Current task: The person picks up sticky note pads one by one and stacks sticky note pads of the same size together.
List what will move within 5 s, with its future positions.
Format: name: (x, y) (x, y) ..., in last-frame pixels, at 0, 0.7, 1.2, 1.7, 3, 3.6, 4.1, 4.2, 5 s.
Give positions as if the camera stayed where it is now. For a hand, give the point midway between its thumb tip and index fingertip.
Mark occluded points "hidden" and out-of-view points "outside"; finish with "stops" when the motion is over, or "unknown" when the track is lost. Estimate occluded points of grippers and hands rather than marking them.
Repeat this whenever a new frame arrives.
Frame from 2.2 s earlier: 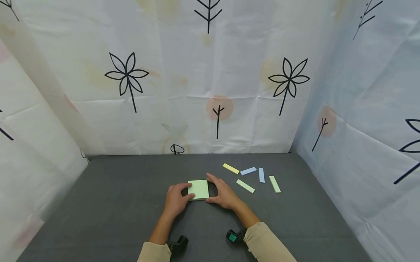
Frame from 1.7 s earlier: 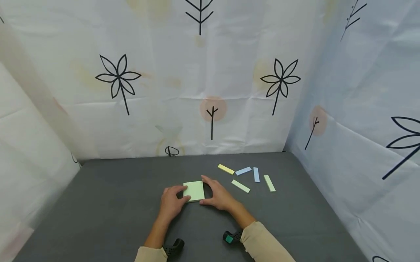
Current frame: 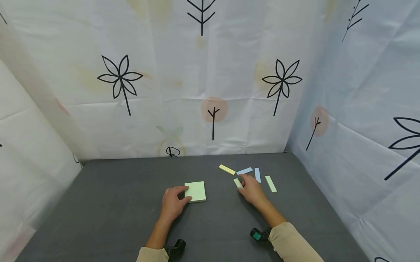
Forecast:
narrow green sticky note pad: (239, 185) (236, 185) (236, 185) (236, 185) (236, 185) (232, 185) (229, 186) (229, 186) (225, 188)
right hand: (238, 183) (235, 187) (237, 191) (237, 192) (237, 189) (232, 191) (227, 194) stops

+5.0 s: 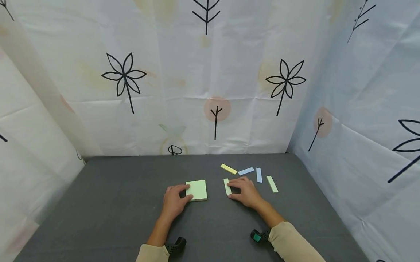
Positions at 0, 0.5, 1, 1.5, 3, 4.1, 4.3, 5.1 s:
narrow yellow sticky note pad: (229, 169) (229, 169) (229, 169) (229, 169) (229, 169) (230, 171) (233, 175) (238, 182)
left hand: (189, 193) (192, 189) (219, 192) (228, 193) stops
right hand: (227, 191) (229, 191) (233, 189) (239, 186) (235, 185) (233, 178) (236, 182) (237, 188)

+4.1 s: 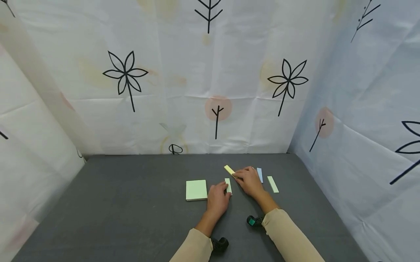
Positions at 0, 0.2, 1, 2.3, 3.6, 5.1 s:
narrow yellow sticky note pad: (230, 171) (234, 175) (239, 182) (239, 182) (239, 186) (230, 186)
right hand: (234, 178) (236, 182) (237, 188) (238, 184) (238, 180) (232, 179)

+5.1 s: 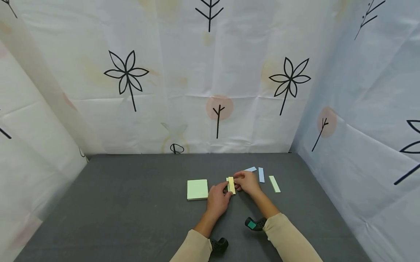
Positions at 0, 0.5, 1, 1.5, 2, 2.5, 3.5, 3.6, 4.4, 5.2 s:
right hand: (233, 179) (233, 181) (233, 180) (232, 181) (232, 181) (232, 181) (235, 180) (236, 179) (247, 169) (244, 177)

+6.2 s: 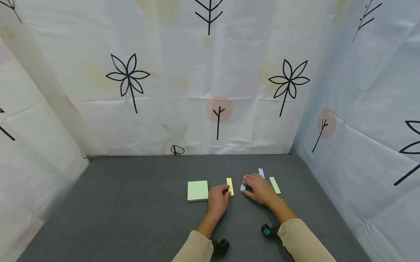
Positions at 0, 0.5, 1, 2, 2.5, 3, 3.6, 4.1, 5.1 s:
narrow blue sticky note pad: (243, 184) (244, 184) (244, 184) (245, 183) (244, 184) (240, 183) (233, 185) stops
right hand: (242, 189) (243, 188) (243, 187) (245, 180) (245, 181) (241, 176) (233, 179) stops

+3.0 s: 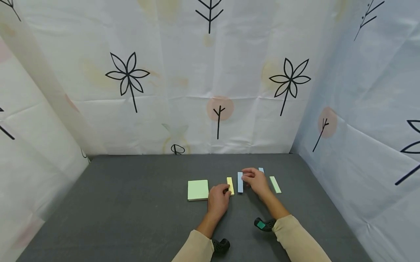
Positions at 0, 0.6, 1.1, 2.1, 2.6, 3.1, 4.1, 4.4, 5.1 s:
narrow blue sticky note pad: (240, 183) (234, 184) (232, 185) stops
narrow blue sticky note pad: (262, 171) (262, 171) (262, 171) (262, 171) (262, 171) (262, 171) (261, 174) (257, 176) (249, 181)
right hand: (241, 176) (234, 179) (232, 180) (233, 180) (233, 180) (239, 179) (258, 177) (255, 181) (245, 184)

